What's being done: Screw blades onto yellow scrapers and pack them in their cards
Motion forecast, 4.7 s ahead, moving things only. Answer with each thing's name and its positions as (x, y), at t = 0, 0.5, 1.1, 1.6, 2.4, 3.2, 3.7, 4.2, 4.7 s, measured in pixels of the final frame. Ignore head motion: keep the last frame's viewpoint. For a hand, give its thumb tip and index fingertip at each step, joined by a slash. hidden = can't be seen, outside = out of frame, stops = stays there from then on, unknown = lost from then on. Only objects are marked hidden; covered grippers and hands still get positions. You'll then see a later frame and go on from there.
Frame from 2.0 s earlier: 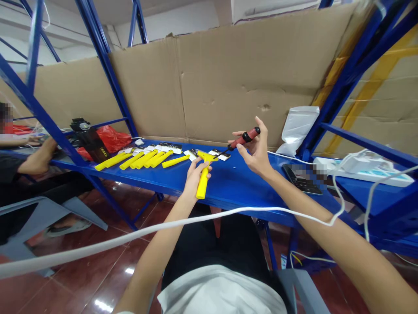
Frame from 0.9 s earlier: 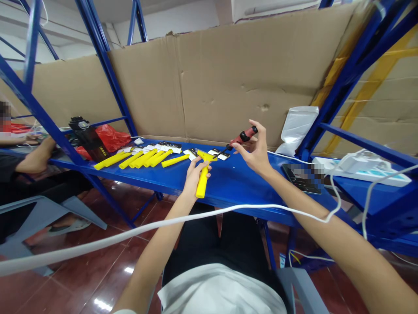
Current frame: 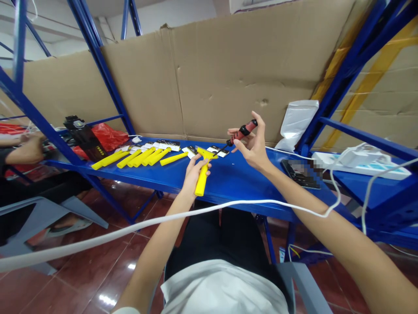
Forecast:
red and black screwdriver: (239, 134) (239, 134) (239, 134) (239, 134) (248, 132) (242, 137) (244, 136) (253, 128) (246, 132)
left hand: (210, 159)/(202, 154) (209, 159)/(202, 154) (210, 160)/(203, 154) (210, 160)/(203, 154) (210, 158)/(203, 153) (211, 158)/(205, 151) (211, 158)/(205, 152) (207, 159)/(205, 153) (215, 163)/(217, 156)
right hand: (235, 142)/(251, 111) (232, 143)/(247, 114) (235, 145)/(247, 114) (235, 144)/(247, 113) (245, 132)/(269, 108) (234, 140)/(244, 116) (237, 137)/(250, 113) (253, 124)/(274, 109) (243, 130)/(261, 115)

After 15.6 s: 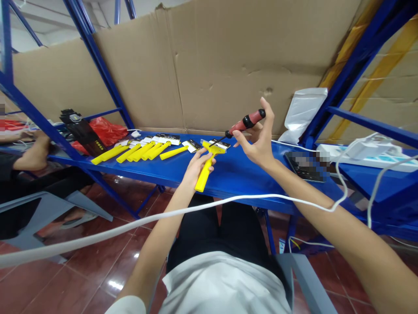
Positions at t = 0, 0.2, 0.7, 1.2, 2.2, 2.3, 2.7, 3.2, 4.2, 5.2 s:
right hand: (235, 137)/(261, 99) (235, 138)/(261, 99) (233, 143)/(262, 100) (236, 139)/(260, 100) (237, 137)/(258, 102) (236, 137)/(256, 104) (235, 139)/(254, 107) (233, 139)/(252, 111) stops

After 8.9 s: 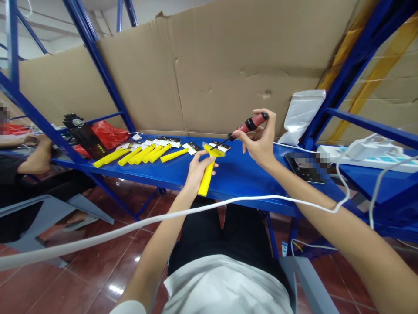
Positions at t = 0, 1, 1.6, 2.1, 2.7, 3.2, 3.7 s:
yellow scraper: (209, 169) (209, 168) (209, 167) (210, 167) (215, 165) (237, 135) (241, 134)
red and black screwdriver: (245, 127) (247, 127) (251, 128) (231, 138) (230, 137) (268, 120) (273, 120)
left hand: (217, 157)/(209, 152) (219, 160)/(209, 151) (217, 164)/(208, 151) (218, 163)/(210, 151) (221, 157)/(214, 152) (230, 150)/(218, 139) (223, 151)/(216, 136)
right hand: (232, 134)/(253, 115) (243, 123)/(259, 117) (258, 121)/(259, 124) (228, 137)/(225, 141) (225, 144)/(226, 146) (256, 113)/(255, 124) (261, 113)/(260, 122)

